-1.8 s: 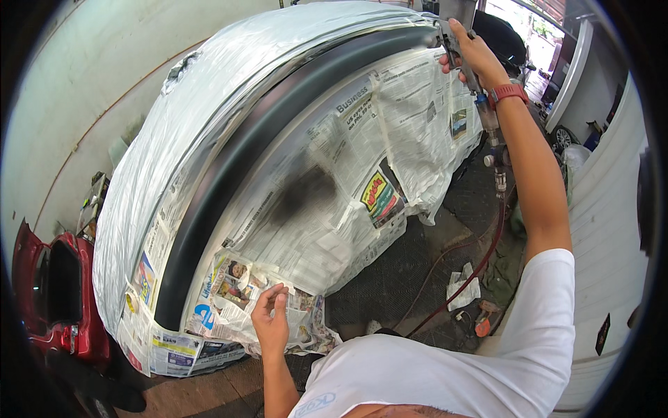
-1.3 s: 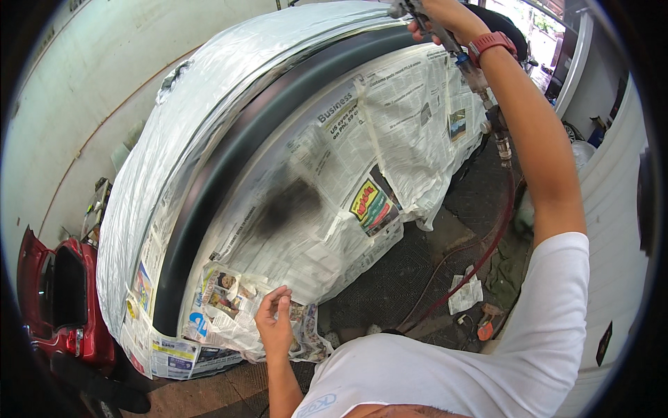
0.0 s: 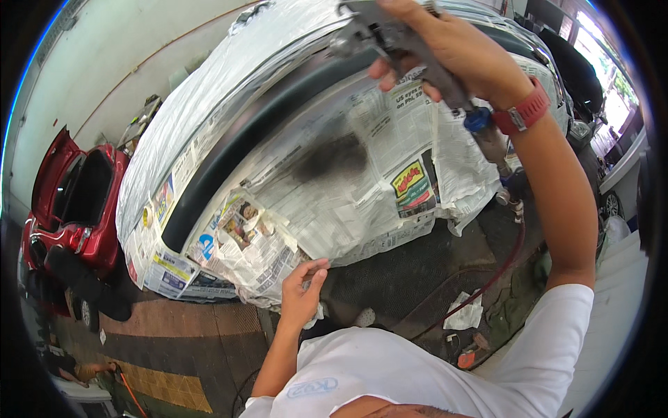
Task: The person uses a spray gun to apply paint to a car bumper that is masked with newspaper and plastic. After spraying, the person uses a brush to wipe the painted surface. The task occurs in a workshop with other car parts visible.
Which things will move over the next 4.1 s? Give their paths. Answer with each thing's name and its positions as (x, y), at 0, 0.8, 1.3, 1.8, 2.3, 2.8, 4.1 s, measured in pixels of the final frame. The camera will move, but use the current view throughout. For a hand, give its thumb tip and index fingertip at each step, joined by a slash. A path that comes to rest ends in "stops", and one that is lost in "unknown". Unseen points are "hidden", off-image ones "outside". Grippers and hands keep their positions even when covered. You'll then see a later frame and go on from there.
metal spray gun with paint cup and air hose: (397, 42) (314, 108) (476, 193) (356, 325) (350, 323) (369, 311) (378, 311)
left hand: (323, 270)/(323, 262) (238, 281)/(244, 273) (226, 284)/(232, 276) (277, 353)/(281, 353) (267, 345)/(262, 344) (287, 356)/(282, 355) (304, 364)/(297, 360)
right hand: outside/(368, 49) (289, 78)/(323, 105) (469, 189)/(473, 173) (342, 336)/(360, 320) (343, 341)/(353, 318) (366, 327)/(367, 307) (379, 325)/(377, 309)

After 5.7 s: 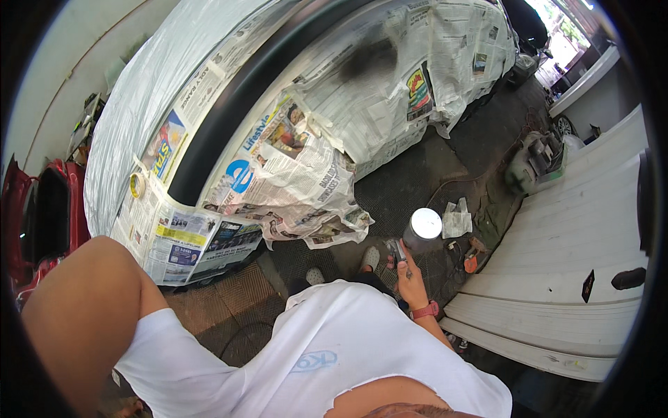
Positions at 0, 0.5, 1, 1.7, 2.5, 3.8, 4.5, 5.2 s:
metal spray gun with paint cup and air hose: (405, 246) (390, 253) (397, 235) (410, 230) (377, 240) (380, 244) (382, 248) (384, 249)
strip of masking tape on newspaper edge: (227, 75) (227, 75) (227, 75) (227, 75) (257, 56) (261, 26) (259, 25) (256, 23)
right hand: (401, 262)/(402, 243) (386, 270)/(388, 249) (395, 250)/(394, 233) (405, 239)/(412, 225) (361, 248)/(383, 238) (366, 252)/(384, 242) (368, 256)/(386, 246) (371, 259)/(389, 250)

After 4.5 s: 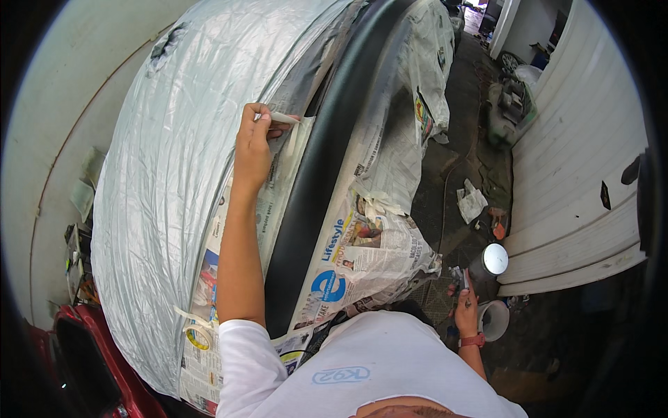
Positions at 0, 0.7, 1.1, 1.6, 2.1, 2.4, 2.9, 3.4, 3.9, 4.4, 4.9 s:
metal spray gun with paint cup and air hose: (469, 276) (470, 275) (470, 273) (468, 273) (470, 273) (472, 269) (499, 219) (512, 22) outside outside outside
strip of masking tape on newspaper edge: (289, 119) (279, 115) (294, 121) (300, 132) (270, 197) stops
left hand: (265, 114)/(274, 115) (254, 109)/(265, 111) (277, 117)/(280, 117) (293, 141)/(293, 136) (288, 155)/(289, 143) (296, 156)/(301, 141) (288, 172)/(296, 150) (361, 255)/(354, 239) (384, 274)/(382, 260) (346, 279)/(341, 267) (300, 281)/(292, 272)
right hand: (466, 289)/(467, 271) (468, 289)/(470, 272) (469, 287)/(469, 269) (466, 287)/(467, 270) (468, 286)/(469, 270) (470, 283)/(470, 266) (521, 231)/(494, 214) (526, 5)/(503, 34) outside outside outside

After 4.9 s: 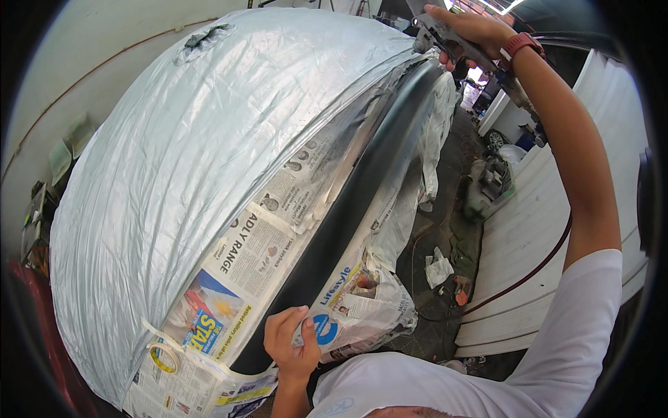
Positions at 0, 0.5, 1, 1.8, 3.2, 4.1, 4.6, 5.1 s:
metal spray gun with paint cup and air hose: (438, 31) (442, 29) (448, 28) (426, 41) (480, 65) (491, 84) (495, 95) (488, 85)
left hand: (307, 320)/(303, 310) (276, 311)/(272, 305) (254, 300)/(244, 295) (268, 283)/(237, 243) (245, 269)/(207, 244) (300, 400)/(302, 405) (332, 374)/(326, 383) (339, 379)/(333, 390)
right hand: (429, 10)/(431, 39) (431, 17)/(439, 39) (432, 13)/(444, 31) (420, 28)/(435, 57) (486, 46)/(469, 63) (500, 76)/(484, 82) (504, 90)/(485, 93) (492, 77)/(480, 85)

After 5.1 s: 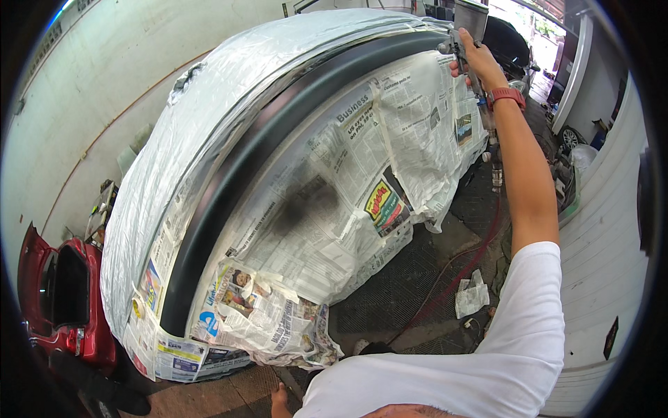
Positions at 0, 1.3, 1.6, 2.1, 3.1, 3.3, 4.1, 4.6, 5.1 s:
metal spray gun with paint cup and air hose: (462, 46) (415, 76) (312, 168) (239, 292) (211, 211) (193, 217) (254, 177) (433, 86) (260, 217)
left hand: (282, 383)/(278, 390) (272, 379)/(271, 382) (268, 375)/(267, 378) (267, 376)/(266, 379) (278, 372)/(278, 375) (277, 373)/(278, 376) (280, 371)/(278, 373) (281, 370)/(281, 373) (273, 372)/(271, 375)
right hand: (459, 30)/(453, 50) (410, 58)/(410, 85) (314, 156)/(316, 178) (235, 297)/(245, 288) (171, 180)/(209, 202) (117, 157)/(176, 174) (145, 124)/(197, 142) outside/(337, 27) (217, 170)/(249, 190)

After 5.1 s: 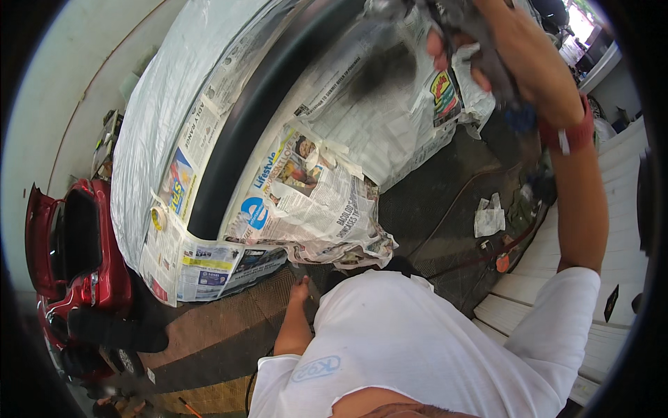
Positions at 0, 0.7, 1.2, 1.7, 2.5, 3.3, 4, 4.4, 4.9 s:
metal spray gun with paint cup and air hose: (454, 19) (409, 100) (493, 34) (537, 29) outside (528, 96) (477, 327) (441, 348) (443, 338)
left hand: (306, 275)/(302, 279) (302, 283)/(297, 287) (310, 282)/(304, 286) (312, 269)/(307, 272) (314, 279)/(308, 285) (322, 287)/(315, 290) (331, 280)/(325, 279) (330, 293)/(322, 289) (356, 306)/(344, 304)
right hand: outside (442, 87)/(394, 94) (488, 2)/(476, 2) unknown

